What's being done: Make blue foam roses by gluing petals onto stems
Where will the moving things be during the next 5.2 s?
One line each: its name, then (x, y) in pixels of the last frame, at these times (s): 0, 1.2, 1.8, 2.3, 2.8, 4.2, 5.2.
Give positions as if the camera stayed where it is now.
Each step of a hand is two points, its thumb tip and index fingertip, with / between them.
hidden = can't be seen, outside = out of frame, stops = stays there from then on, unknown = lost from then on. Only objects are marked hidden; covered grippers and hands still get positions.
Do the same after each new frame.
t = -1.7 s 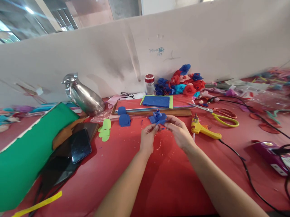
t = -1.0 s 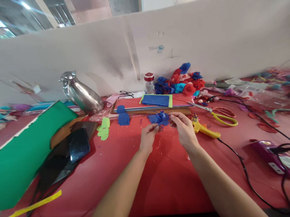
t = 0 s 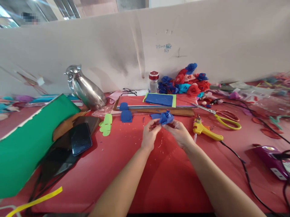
blue foam rose: (166, 118) (163, 116) (164, 116) (160, 118) (160, 118) (163, 119) (163, 118)
right hand: (161, 125)/(162, 124) (161, 124)/(158, 123) (161, 124)/(158, 122) (162, 125)/(158, 128) (164, 125)/(160, 128) (169, 119)/(169, 121) (174, 122)/(172, 119)

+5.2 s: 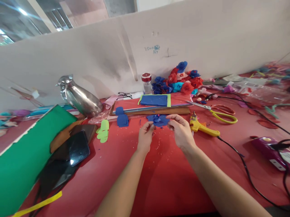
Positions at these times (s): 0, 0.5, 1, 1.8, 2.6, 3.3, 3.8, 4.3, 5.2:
blue foam rose: (158, 120) (158, 120) (158, 121) (156, 123) (158, 120) (159, 121) (154, 119) (153, 121) (150, 117)
right hand: (168, 123)/(166, 119) (161, 123)/(158, 125) (160, 127)/(159, 127) (163, 128)/(157, 130) (160, 125)/(158, 125) (165, 124)/(161, 123) (156, 124)/(156, 127) (156, 126)/(156, 129) (155, 126)/(154, 123)

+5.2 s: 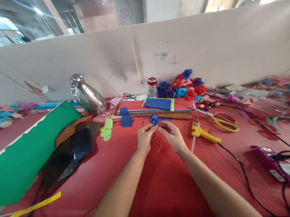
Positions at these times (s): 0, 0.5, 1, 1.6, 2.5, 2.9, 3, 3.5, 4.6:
blue foam rose: (154, 119) (155, 121) (162, 120) (159, 122) (159, 122) (161, 123) (161, 123) (162, 124) (162, 126)
left hand: (157, 126)/(156, 127) (158, 128)/(156, 130) (158, 126)/(158, 125) (159, 126)/(160, 125) (159, 126)/(159, 125) (160, 126)/(160, 126) (160, 127)/(161, 127) (160, 127)/(161, 128) (161, 128)/(160, 131)
right hand: (159, 128)/(158, 125) (157, 130)/(157, 126) (160, 126)/(160, 127) (165, 125)/(166, 124) (166, 125)/(167, 122) (166, 124)/(164, 124) (166, 123)/(165, 125) (168, 121)/(168, 126) (166, 125)/(166, 127)

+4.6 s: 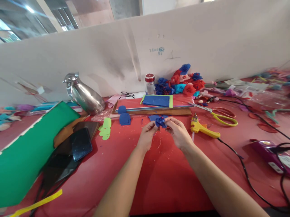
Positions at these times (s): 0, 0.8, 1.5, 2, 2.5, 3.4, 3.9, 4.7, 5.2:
blue foam rose: (160, 122) (161, 122) (161, 122) (160, 124) (161, 125) (165, 139) (164, 135) (160, 130) (160, 129)
left hand: (159, 125)/(159, 128) (159, 124)/(158, 129) (160, 124)/(159, 128) (159, 126)/(159, 128) (161, 127)/(160, 131) (165, 136)/(160, 140) (164, 134)/(158, 138) (160, 130)/(161, 133) (158, 128)/(160, 129)
right hand: (165, 121)/(165, 123) (164, 124)/(164, 121) (164, 121)/(164, 122) (165, 119)/(165, 122) (163, 122)/(163, 124) (163, 137)/(164, 132) (162, 128)/(163, 130) (164, 124)/(161, 120) (163, 124)/(161, 119)

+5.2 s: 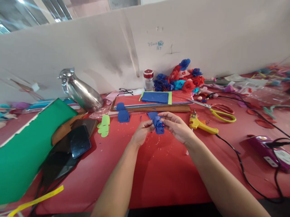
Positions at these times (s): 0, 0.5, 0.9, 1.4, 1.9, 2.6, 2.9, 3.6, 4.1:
blue foam rose: (159, 125) (160, 126) (160, 125) (156, 122) (155, 118) (161, 119) stops
right hand: (162, 121)/(160, 116) (161, 123)/(160, 116) (162, 124)/(160, 116) (159, 120)/(160, 122) (167, 115)/(166, 115) (165, 116)/(163, 118) (164, 118)/(163, 121) (164, 118)/(163, 120) (166, 116)/(165, 118)

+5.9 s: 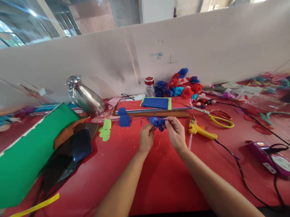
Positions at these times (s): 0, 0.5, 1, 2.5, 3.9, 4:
left hand: (154, 128)/(156, 132) (154, 128)/(158, 129) (152, 127)/(155, 125) (151, 129)/(156, 129) (151, 174)/(149, 158) (155, 176)/(153, 158)
right hand: (166, 121)/(165, 122) (172, 120)/(168, 122) (163, 124)/(161, 125) (173, 74)/(171, 74) (197, 167)/(195, 176) (197, 167)/(195, 177)

